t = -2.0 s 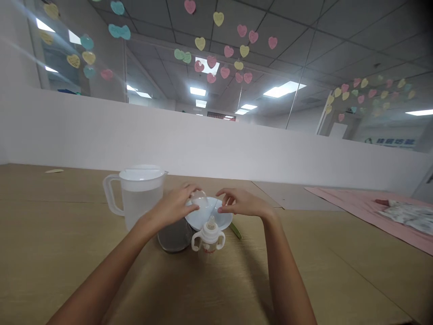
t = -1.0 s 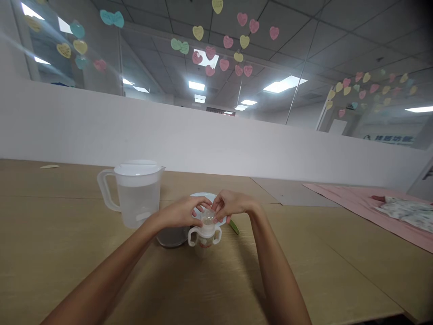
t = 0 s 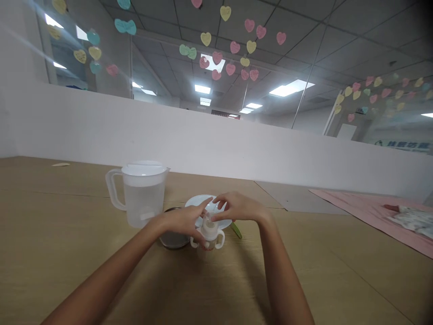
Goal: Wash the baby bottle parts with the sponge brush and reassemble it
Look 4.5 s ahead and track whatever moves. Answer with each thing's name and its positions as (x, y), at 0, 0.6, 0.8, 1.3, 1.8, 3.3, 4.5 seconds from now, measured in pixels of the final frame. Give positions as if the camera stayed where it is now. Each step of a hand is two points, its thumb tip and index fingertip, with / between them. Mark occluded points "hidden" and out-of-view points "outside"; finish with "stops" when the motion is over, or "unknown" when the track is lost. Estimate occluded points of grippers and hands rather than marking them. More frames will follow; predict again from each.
clear plastic bottle cap: (211, 220) (213, 220) (214, 208) hidden hidden hidden hidden
white bottle screw ring: (210, 229) (210, 229) (210, 229) (210, 229) (210, 229) (208, 227) (232, 176)
clear silicone nipple: (211, 221) (211, 221) (211, 221) (211, 221) (211, 221) (209, 220) (237, 171)
left hand: (207, 247)/(218, 203) (208, 249)/(218, 218) (207, 249)/(215, 224) (205, 249)/(209, 231) (202, 246)/(210, 230) (199, 246)/(210, 232) (206, 190)/(208, 198)
right hand: (211, 222)/(212, 206) (206, 224)/(213, 220) (214, 213)/(214, 201) (213, 225)/(212, 216) (216, 209)/(213, 216) (202, 216)/(209, 218) (242, 170)/(241, 166)

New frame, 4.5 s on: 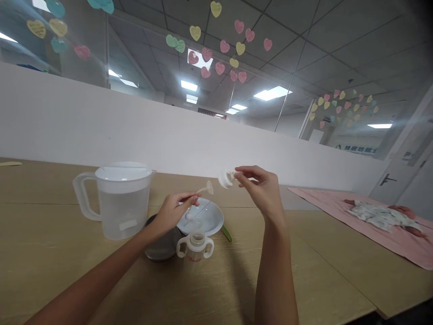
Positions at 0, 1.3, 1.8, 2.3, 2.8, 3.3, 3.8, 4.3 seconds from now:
white bottle screw ring: (225, 180) (190, 190) (193, 195) (190, 215) (185, 223) stops
clear silicone nipple: (231, 175) (198, 185) (207, 188) (211, 210) (209, 215) (208, 224) (208, 224) hidden
weighted bottle straw: (201, 191) hidden hidden hidden hidden (208, 212) stops
translucent lidded water pitcher: (124, 200) (124, 200) (124, 200) (124, 200) (124, 200) (124, 200) (124, 200) (139, 193)
left hand: (198, 196)/(199, 204) (198, 199)/(198, 189) (201, 208)/(202, 184) (195, 220)/(195, 208) (185, 220)/(189, 210) (76, 149)/(74, 154) (108, 166)/(109, 166) (148, 180)/(125, 159)
right hand: (238, 175)/(235, 171) (186, 189)/(188, 180) (204, 177)/(198, 178) (211, 212)/(213, 209) (210, 221)/(210, 216) (235, 210)/(230, 217) (237, 219)/(233, 221) (233, 220)/(232, 223)

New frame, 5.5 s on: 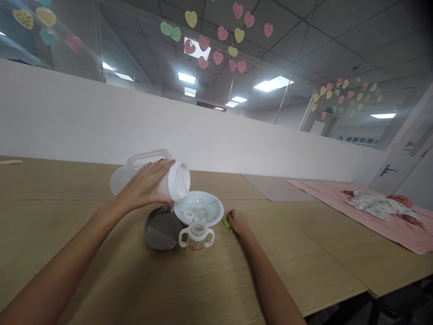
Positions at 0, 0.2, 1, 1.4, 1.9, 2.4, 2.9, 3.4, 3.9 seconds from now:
translucent lidded water pitcher: (150, 181) (151, 183) (150, 183) (151, 184) (151, 184) (152, 184) (151, 182) (165, 195) (166, 195)
left hand: (174, 202)/(175, 163) (174, 203)/(178, 165) (175, 203)/(178, 166) (174, 204)/(178, 167) (175, 205)/(178, 167) (175, 205)/(179, 168) (173, 196)/(170, 158) (179, 222)/(190, 170) (182, 222)/(193, 173)

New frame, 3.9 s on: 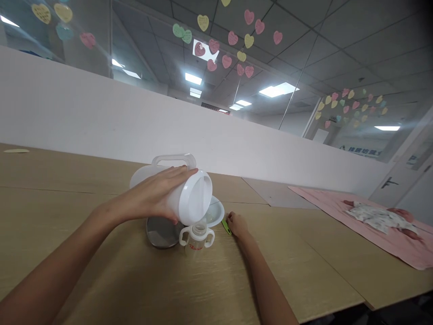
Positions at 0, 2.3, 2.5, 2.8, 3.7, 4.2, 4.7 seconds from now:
weighted bottle straw: (209, 205) (209, 205) (209, 205) (209, 205) (209, 205) (209, 205) (202, 196)
translucent lidded water pitcher: (173, 192) hidden (134, 185) stops
yellow sponge brush with green handle: (225, 226) (225, 226) (225, 226) (225, 226) (225, 226) (220, 223) (226, 201)

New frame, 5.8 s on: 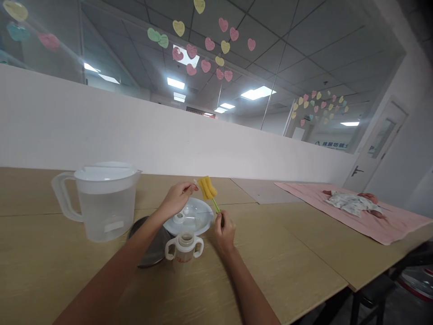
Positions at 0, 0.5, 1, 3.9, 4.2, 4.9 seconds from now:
clear plastic bottle cap: hidden hidden hidden (189, 225) (187, 215) (181, 187)
weighted bottle straw: (192, 187) (186, 185) (180, 183) (137, 246) stops
yellow sponge brush with green handle: (212, 198) (209, 199) (194, 211) (204, 203) stops
left hand: (195, 185)/(198, 190) (191, 180)/(192, 180) (185, 175)/(188, 178) (189, 222)/(192, 223) unknown
right hand: (220, 216)/(216, 216) (219, 217)/(216, 215) (212, 221)/(209, 221) (218, 218)/(216, 219) stops

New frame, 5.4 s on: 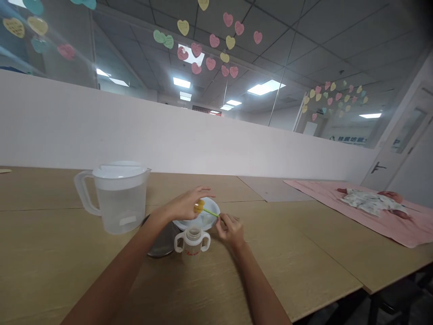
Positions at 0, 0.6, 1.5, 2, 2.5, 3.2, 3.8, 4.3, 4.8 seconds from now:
clear plastic bottle cap: (196, 206) (199, 192) (162, 221) (163, 225) (163, 225) (163, 225) hidden hidden hidden
clear silicone nipple: hidden hidden hidden hidden (201, 220) (204, 191) (163, 225) (164, 228) hidden
yellow sponge brush with green handle: (206, 210) (212, 202) (208, 201) (210, 200) (212, 200) (217, 199) (205, 212) (206, 218) (200, 216)
left hand: (196, 211)/(216, 196) (203, 202)/(208, 187) (165, 223)/(166, 216) (176, 209)/(181, 207) (204, 219)/(205, 221) (203, 190)/(194, 182) (164, 224)/(167, 218) (166, 229)/(169, 224) (181, 216)/(182, 214)
right hand: (219, 219)/(218, 219) (225, 218)/(221, 216) (223, 216)/(220, 215) (224, 216)/(221, 213) (226, 215)/(222, 212) (231, 216)/(227, 220) (225, 216)/(225, 223) (226, 213)/(226, 218) (216, 214)/(217, 220)

